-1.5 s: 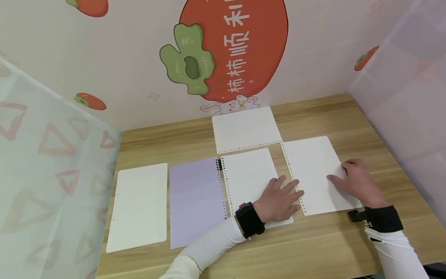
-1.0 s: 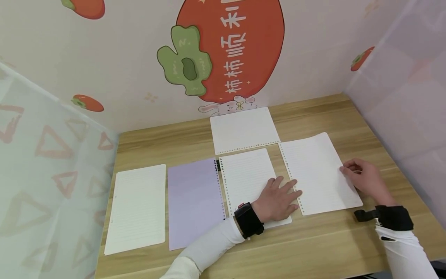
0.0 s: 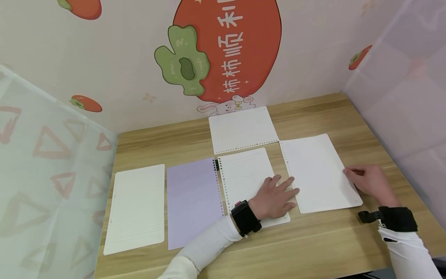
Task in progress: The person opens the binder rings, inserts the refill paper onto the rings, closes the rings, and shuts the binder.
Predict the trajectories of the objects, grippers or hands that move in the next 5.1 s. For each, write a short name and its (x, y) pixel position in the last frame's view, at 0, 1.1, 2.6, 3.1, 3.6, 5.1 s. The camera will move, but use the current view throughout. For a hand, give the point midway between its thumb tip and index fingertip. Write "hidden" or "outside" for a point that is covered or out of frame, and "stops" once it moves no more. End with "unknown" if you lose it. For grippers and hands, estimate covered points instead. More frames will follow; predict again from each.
white punched refill sheet: (318, 173) (324, 172) (269, 181) (254, 184) (251, 186) (252, 188)
left hand: (294, 198) (293, 189) (237, 172) (218, 174) (217, 171) (222, 190)
right hand: (343, 172) (350, 175) (287, 175) (271, 177) stops

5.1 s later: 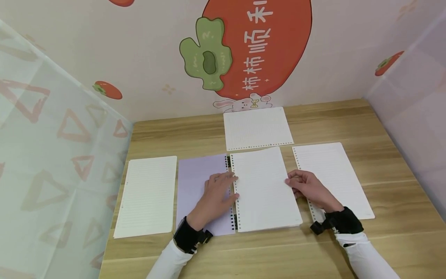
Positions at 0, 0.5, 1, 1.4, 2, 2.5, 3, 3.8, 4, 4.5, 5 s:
white punched refill sheet: (332, 181) (332, 181) (332, 181) (332, 181) (332, 181) (332, 181) (334, 181) (339, 182) (337, 183) (329, 178) (303, 182)
left hand: (235, 188) (241, 222) (241, 227) (242, 227) (286, 207) (306, 209) (306, 209) (304, 206) (302, 194) (288, 171) (268, 168)
right hand: (284, 182) (285, 182) (293, 177) (311, 173) (343, 171) (350, 171) (357, 174) (360, 178) (358, 180) (348, 180) (321, 181)

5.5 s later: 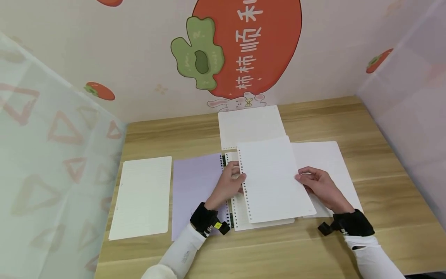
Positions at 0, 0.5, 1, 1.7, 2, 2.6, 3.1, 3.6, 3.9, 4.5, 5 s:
white punched refill sheet: (274, 180) (262, 183) (260, 185) stops
left hand: (240, 169) (224, 171) (226, 169) (229, 171) (229, 175) (236, 218) (236, 226) (249, 217) (273, 202) (294, 202) (294, 202)
right hand: (295, 177) (281, 179) (279, 180) (280, 182) (280, 182) (280, 184) (287, 179) (307, 170) (323, 167) (339, 168) (345, 166)

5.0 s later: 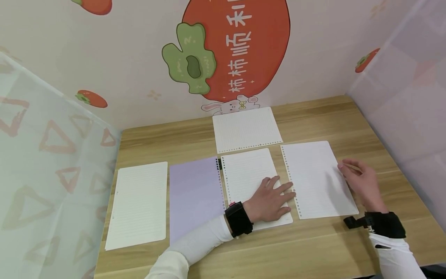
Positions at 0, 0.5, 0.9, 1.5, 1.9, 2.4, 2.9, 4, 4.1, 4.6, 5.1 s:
white punched refill sheet: (317, 178) (318, 177) (318, 177) (306, 179) (296, 181) (272, 185) (258, 185) (257, 187) stops
left hand: (290, 202) (290, 203) (289, 201) (277, 174) (260, 168) (240, 174) (224, 176) (225, 176) (225, 176) (224, 188) (230, 215)
right hand: (339, 164) (339, 166) (339, 177) unknown

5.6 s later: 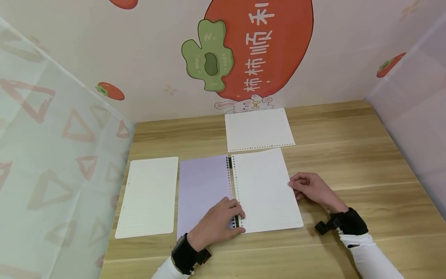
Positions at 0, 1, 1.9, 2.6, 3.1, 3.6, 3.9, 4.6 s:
white punched refill sheet: (259, 129) (259, 129) (269, 130) (287, 130) (304, 135) (322, 154) (327, 166) (329, 181)
left hand: (241, 227) (254, 158) (268, 157) (282, 156) (296, 159) (304, 170) (306, 176) (310, 188)
right hand: (287, 185) (274, 148) (286, 149) (302, 152) (316, 159) (323, 166) (324, 167) (326, 179)

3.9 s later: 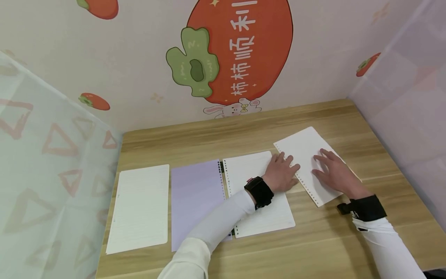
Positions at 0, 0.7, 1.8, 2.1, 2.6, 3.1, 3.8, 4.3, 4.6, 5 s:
white punched refill sheet: (315, 164) (318, 178) (319, 176) (322, 174) (323, 173) (318, 168) (288, 181) (270, 183) (261, 186) (258, 188)
left hand: (296, 175) (300, 186) (303, 188) (303, 188) (298, 177) (279, 161) (255, 171) (235, 174) (224, 174) (223, 174)
right hand: (312, 165) (315, 176) (333, 165) (339, 163) (338, 169) (333, 168) (305, 172) (285, 175) (276, 176) (271, 179)

